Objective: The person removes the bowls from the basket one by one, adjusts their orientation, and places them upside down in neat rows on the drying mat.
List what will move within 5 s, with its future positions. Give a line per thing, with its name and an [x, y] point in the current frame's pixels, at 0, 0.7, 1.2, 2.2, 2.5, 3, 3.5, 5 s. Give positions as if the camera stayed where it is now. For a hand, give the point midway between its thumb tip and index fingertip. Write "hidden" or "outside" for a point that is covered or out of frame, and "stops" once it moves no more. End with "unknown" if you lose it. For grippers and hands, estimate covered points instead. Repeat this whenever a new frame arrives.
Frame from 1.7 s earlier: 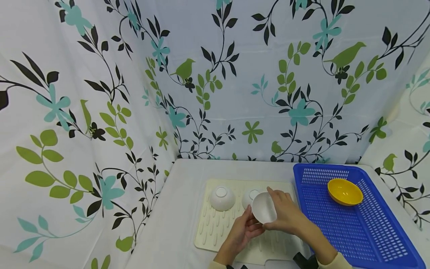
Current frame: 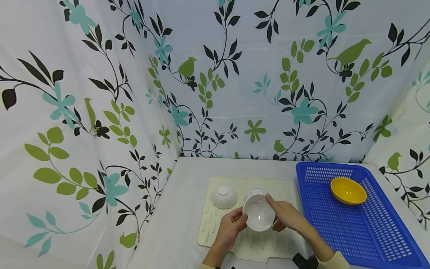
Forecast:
white bowl: [259, 213] [255, 220] [238, 219] [230, 227] stops
left hand: [243, 210] [239, 215] [227, 216] [223, 225] stops
right hand: [262, 204] [256, 211] [241, 217] [232, 224] [231, 225] [231, 226] [231, 225] [261, 209]

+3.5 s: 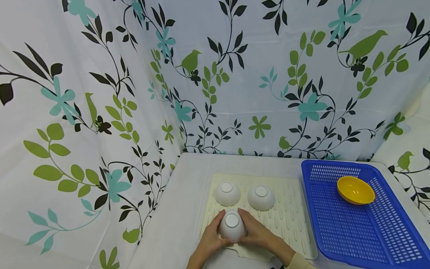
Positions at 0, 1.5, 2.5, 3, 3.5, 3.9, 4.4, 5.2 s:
right hand: [234, 223] [266, 209] [308, 190] [328, 184] [342, 183] [345, 184] [346, 186] [346, 188]

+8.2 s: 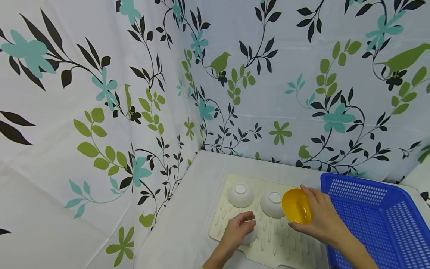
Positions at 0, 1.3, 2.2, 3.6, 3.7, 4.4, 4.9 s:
yellow bowl: [296, 206] [271, 218] [273, 217] [279, 224] [279, 223] [282, 233] [283, 234]
left hand: [250, 215] [260, 217] [256, 214] [263, 216] [264, 218] [270, 229] [272, 231]
right hand: [291, 204] [265, 216] [272, 205] [280, 217] [280, 218] [282, 230] [284, 233]

